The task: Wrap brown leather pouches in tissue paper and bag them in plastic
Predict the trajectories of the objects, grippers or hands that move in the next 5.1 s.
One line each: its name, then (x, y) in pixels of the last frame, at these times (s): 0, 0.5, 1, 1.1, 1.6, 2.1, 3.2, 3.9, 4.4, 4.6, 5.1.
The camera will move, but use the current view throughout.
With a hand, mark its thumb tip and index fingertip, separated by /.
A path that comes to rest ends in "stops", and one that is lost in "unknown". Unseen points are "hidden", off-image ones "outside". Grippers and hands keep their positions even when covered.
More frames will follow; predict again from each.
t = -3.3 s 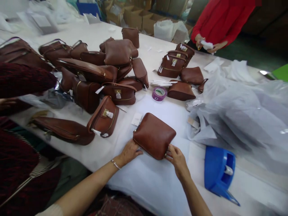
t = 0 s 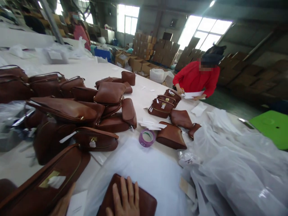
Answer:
brown leather pouch: (128, 201) outside outside stops
white tissue paper sheet: (140, 171) (140, 171) (140, 171) (140, 171) (139, 170) (137, 162) (131, 182) outside outside outside outside
purple tape roll: (147, 138) (147, 138) (147, 138) (147, 138) (152, 130) stops

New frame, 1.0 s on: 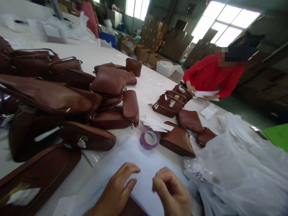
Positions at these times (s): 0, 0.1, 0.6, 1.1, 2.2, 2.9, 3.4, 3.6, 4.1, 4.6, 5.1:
white tissue paper sheet: (140, 177) (140, 177) (137, 178) (136, 169) (128, 208) outside outside outside outside outside outside
purple tape roll: (149, 139) (149, 139) (156, 130) stops
left hand: (132, 177)/(139, 171) (134, 161)/(141, 155) (133, 144)/(136, 141) (134, 146)/(132, 145) (88, 190)/(85, 195) outside outside outside outside outside outside

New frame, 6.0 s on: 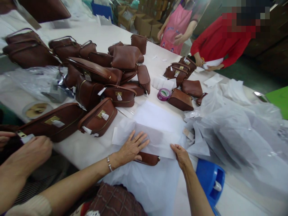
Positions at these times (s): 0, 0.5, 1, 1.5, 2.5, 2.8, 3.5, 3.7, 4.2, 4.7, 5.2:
white tissue paper sheet: (151, 145) (147, 151) (145, 159) (144, 160) (144, 153) (146, 149) (137, 151) (136, 152) (138, 148) (142, 146) (146, 148)
left hand: (141, 159)/(149, 141) (142, 158)/(149, 141) (141, 158)/(149, 144) (140, 156)/(145, 153) (137, 156)/(142, 149) (110, 168)/(121, 155) (108, 150)/(112, 153) (112, 177)/(109, 152) (115, 138)/(117, 141) (125, 147)/(125, 135) (135, 140)/(134, 139)
right hand: (172, 144)/(173, 146) (170, 210)/(156, 192) (161, 197)/(151, 190) (164, 156)/(163, 155) (154, 145)/(155, 150) (154, 144)/(155, 150) (154, 145)/(157, 151) (155, 145)/(158, 152) (158, 149)/(157, 151) (159, 150)/(158, 152) (163, 157)/(163, 157)

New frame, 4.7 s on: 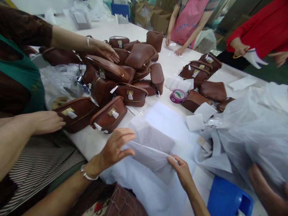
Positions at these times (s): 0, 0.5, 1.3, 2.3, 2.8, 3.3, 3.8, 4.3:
left hand: (132, 150)/(133, 137) (143, 143)/(141, 142) (140, 145)/(138, 142) (140, 146)/(142, 141) (142, 143)/(140, 143) (139, 141)/(135, 139) (131, 129)/(130, 127) (150, 165)/(155, 156)
right hand: (168, 159)/(166, 160) (172, 168)/(172, 167) (170, 159)/(171, 154) (152, 152)/(154, 153) (156, 151)/(156, 147) (168, 158)/(168, 157) (167, 158)/(167, 156) (168, 160)/(169, 157)

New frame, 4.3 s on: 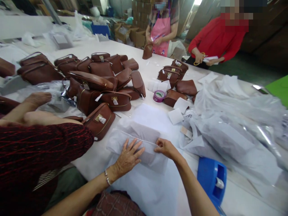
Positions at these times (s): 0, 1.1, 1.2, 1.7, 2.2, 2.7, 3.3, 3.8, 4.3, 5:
left hand: (141, 159)/(144, 150) (140, 154)/(145, 148) (140, 154)/(144, 148) (140, 153)/(144, 147) (142, 159)/(144, 149) (142, 160)/(143, 150) (142, 159)/(143, 149) (140, 158)/(143, 147) (143, 160)/(145, 146) (147, 157)/(147, 144)
right hand: (157, 151)/(157, 148) outside outside outside (190, 199)/(194, 208) (149, 147)/(150, 146) (144, 156)/(140, 145) (150, 150)/(153, 142) (150, 142)/(151, 141) (157, 145)/(151, 139)

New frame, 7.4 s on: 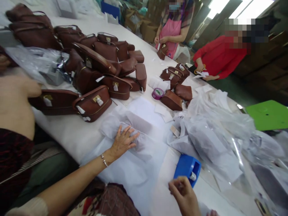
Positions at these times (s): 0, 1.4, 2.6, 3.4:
right hand: (165, 176)/(171, 179) (148, 134)/(147, 130) (147, 137)/(148, 133) (155, 134)/(146, 133)

